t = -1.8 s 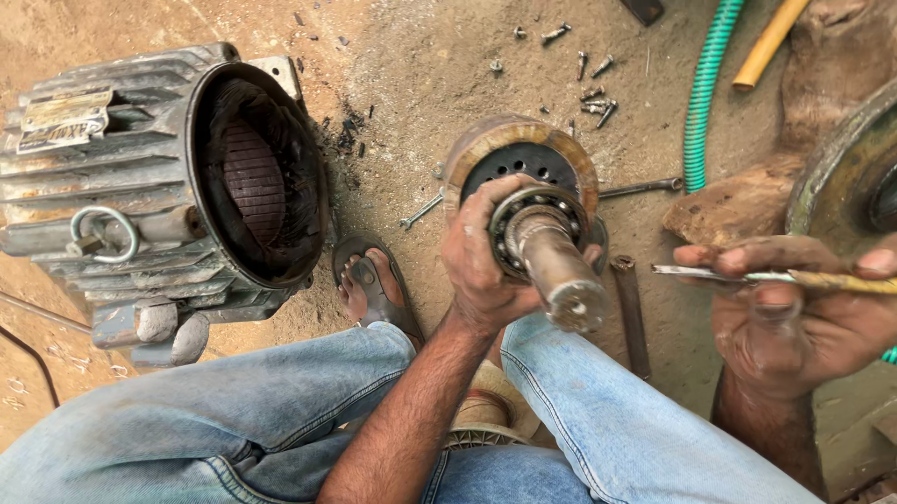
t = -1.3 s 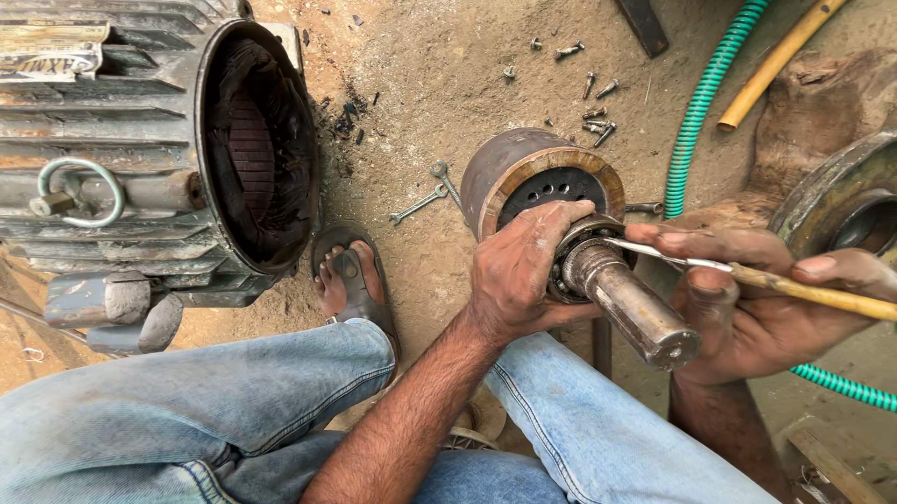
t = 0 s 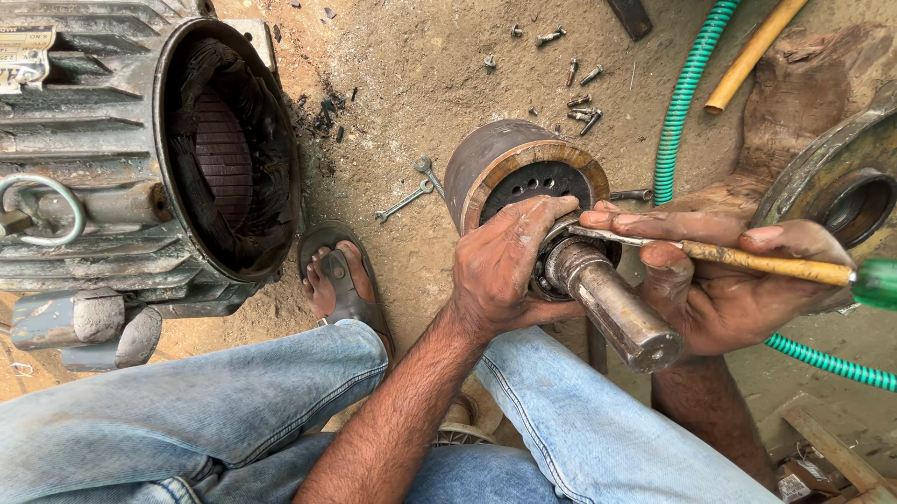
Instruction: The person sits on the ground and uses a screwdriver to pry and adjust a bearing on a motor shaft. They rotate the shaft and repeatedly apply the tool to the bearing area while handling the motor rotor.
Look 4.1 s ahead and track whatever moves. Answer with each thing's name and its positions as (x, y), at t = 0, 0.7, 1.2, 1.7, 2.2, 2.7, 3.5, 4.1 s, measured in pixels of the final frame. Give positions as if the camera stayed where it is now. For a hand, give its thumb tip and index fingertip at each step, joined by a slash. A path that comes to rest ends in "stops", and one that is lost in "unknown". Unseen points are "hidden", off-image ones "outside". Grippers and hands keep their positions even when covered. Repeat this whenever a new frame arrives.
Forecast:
motor rotor with shaft and ball bearing: (558, 238) (551, 235) (543, 230) stops
screwdriver with green handle and yellow sleeve: (778, 266) (783, 266) (775, 274) (755, 259) (751, 256) (750, 257) (753, 254) (739, 278)
left hand: (601, 296)/(563, 198) (596, 295)/(553, 194) (591, 289)/(542, 185) stops
right hand: (649, 271)/(648, 226) (671, 264)/(720, 217) (651, 260)/(700, 202) (643, 261)/(641, 206) (630, 263)/(628, 208) (633, 255)/(630, 208) (626, 264)/(609, 207) (625, 259)/(680, 218)

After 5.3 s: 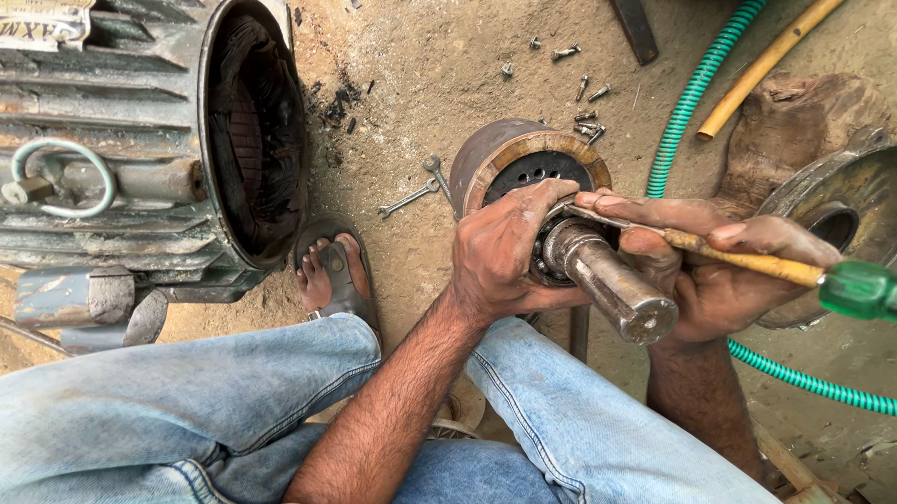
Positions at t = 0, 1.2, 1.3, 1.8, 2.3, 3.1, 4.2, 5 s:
screwdriver with green handle and yellow sleeve: (764, 265) (803, 248) (820, 261) (818, 256) (796, 273) (773, 314) (774, 333) (783, 332)
right hand: (635, 255)/(697, 209) (696, 228)/(790, 210) (727, 236)/(807, 214) (705, 263)/(754, 236) (667, 273)/(734, 255) (665, 307)/(740, 282) (645, 303)/(724, 294) (660, 290)/(735, 287)

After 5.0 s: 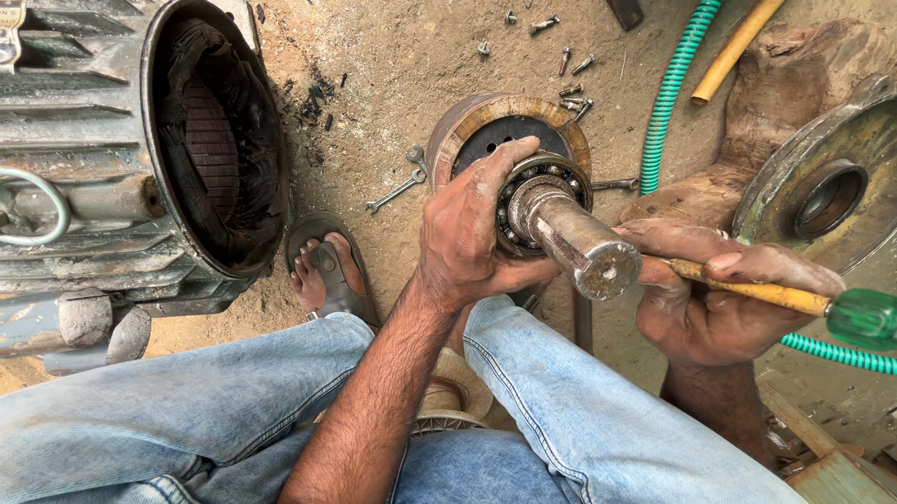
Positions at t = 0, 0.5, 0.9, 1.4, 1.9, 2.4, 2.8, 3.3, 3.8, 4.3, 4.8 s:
screwdriver with green handle and yellow sleeve: (778, 295) (793, 280) (765, 295) (772, 283) (770, 282) (761, 312) (767, 299) (801, 284) (781, 284) (763, 299) (758, 315)
left hand: (566, 252)/(520, 141) (571, 240)/(507, 159) (574, 239)/(505, 160) (571, 241)/(506, 161) (574, 244)/(506, 161) (573, 239)/(505, 160) (574, 241)/(506, 160) (568, 252)/(519, 149) (572, 247)/(506, 151) stops
right hand: (644, 260)/(722, 250) (648, 256)/(724, 245) (641, 272)/(699, 251) (658, 258)/(746, 259) (647, 257)/(713, 249) (627, 272)/(692, 259) (653, 261)/(729, 253) (657, 254)/(739, 249) (642, 262)/(717, 264) (642, 268)/(705, 257) (622, 263)/(686, 263)

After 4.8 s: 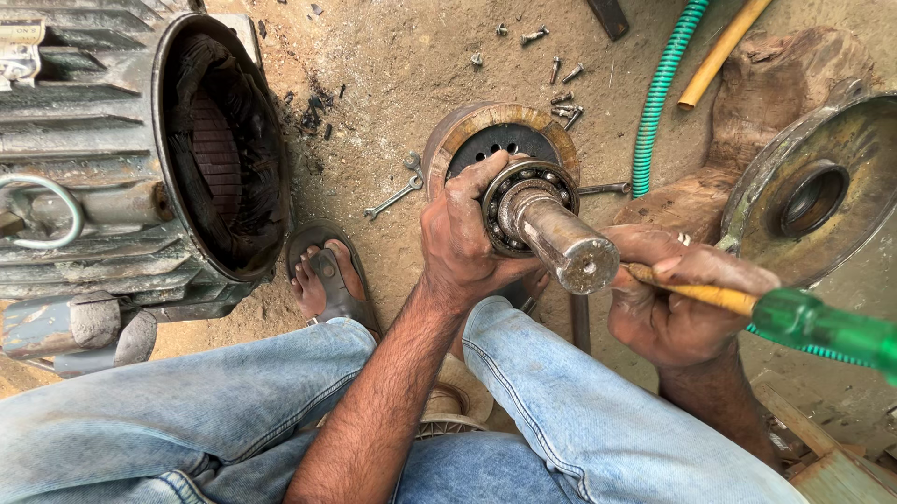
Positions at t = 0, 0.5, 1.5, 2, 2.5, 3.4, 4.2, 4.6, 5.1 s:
screwdriver with green handle and yellow sleeve: (743, 304) (751, 296) (783, 287) (764, 275) (747, 298) (736, 315) (746, 281) (773, 286) (760, 279)
left hand: (565, 244)/(495, 156) (567, 238)/(495, 156) (566, 244)/(502, 144) (574, 242)/(495, 169) (572, 241)/(494, 172) (575, 237)/(497, 171) (567, 230)/(489, 169) (561, 241)/(492, 159) (568, 242)/(480, 168)
right hand: (613, 259)/(672, 256) (626, 274)/(667, 258) (652, 266)/(742, 250) (632, 257)/(708, 253) (617, 251)/(674, 248) (605, 270)/(651, 255) (617, 254)/(665, 245) (639, 268)/(672, 233) (629, 255)/(694, 241)

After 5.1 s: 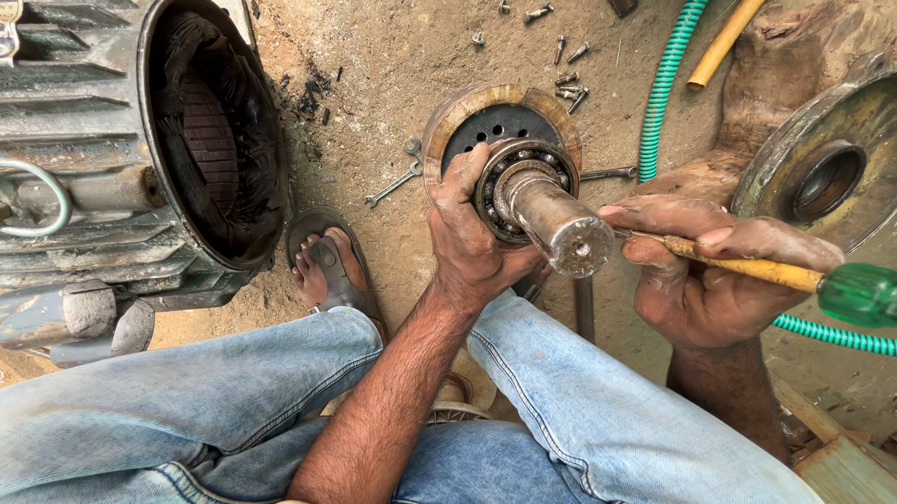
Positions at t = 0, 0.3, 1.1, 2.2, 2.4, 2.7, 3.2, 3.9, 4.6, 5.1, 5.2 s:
screwdriver with green handle and yellow sleeve: (774, 272) (763, 264) (737, 298) (757, 284) (746, 304) (766, 271) (761, 288) (759, 292) (755, 297) (741, 316) (758, 286)
left hand: (572, 231)/(481, 155) (572, 231)/(485, 155) (573, 235)/(494, 155) (576, 234)/(497, 159) (578, 236)/(498, 156) (578, 240)/(500, 161) (574, 239)/(500, 158) (578, 232)/(499, 162) stops
right hand: (636, 246)/(705, 231) (622, 238)/(674, 217) (612, 270)/(650, 243) (634, 257)/(672, 237) (614, 287)/(657, 253) (642, 250)/(698, 231) (637, 253)/(677, 242) (647, 251)/(682, 245) (630, 258)/(692, 247) (608, 267)/(660, 256) (633, 253)/(698, 250)

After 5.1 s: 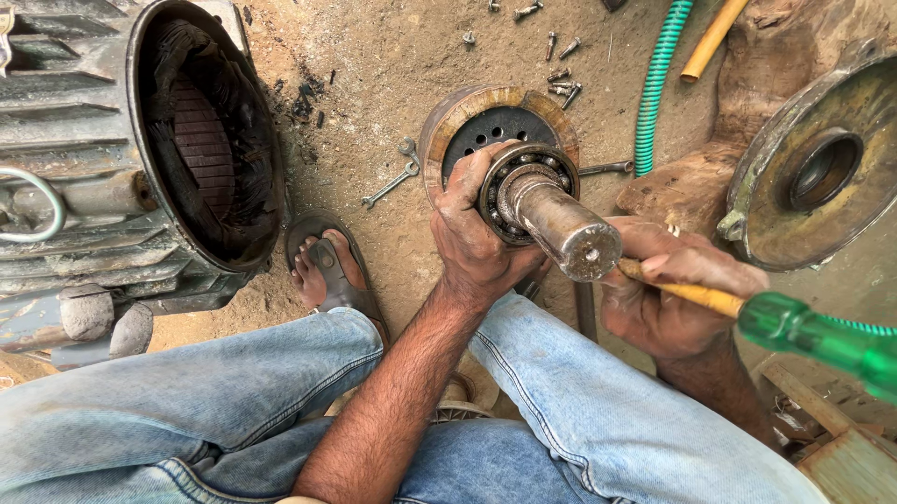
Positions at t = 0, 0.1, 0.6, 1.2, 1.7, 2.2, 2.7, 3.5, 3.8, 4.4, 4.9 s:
screwdriver with green handle and yellow sleeve: (736, 307) (752, 275) (739, 297) (794, 258) (797, 239) (792, 229) (789, 223) (774, 133) (754, 156) (751, 145) (739, 173)
left hand: (580, 222)/(483, 157) (579, 220)/(484, 161) (573, 215)/(487, 159) (572, 223)/(485, 158) (565, 221)/(471, 147) (550, 225)/(480, 142) (581, 240)/(497, 159) (551, 224)/(487, 138) (551, 226)/(487, 138) (555, 223)/(488, 135) (557, 230)/(490, 135)
right hand: (602, 262)/(653, 248) (627, 246)/(691, 241) (613, 264)/(670, 256) (670, 217)/(759, 208) (686, 216)/(768, 202) (680, 205)/(756, 205) (680, 205)/(757, 201) (693, 137)/(704, 129) (673, 140)/(684, 136) (682, 143)/(696, 142) (642, 160)/(666, 160)

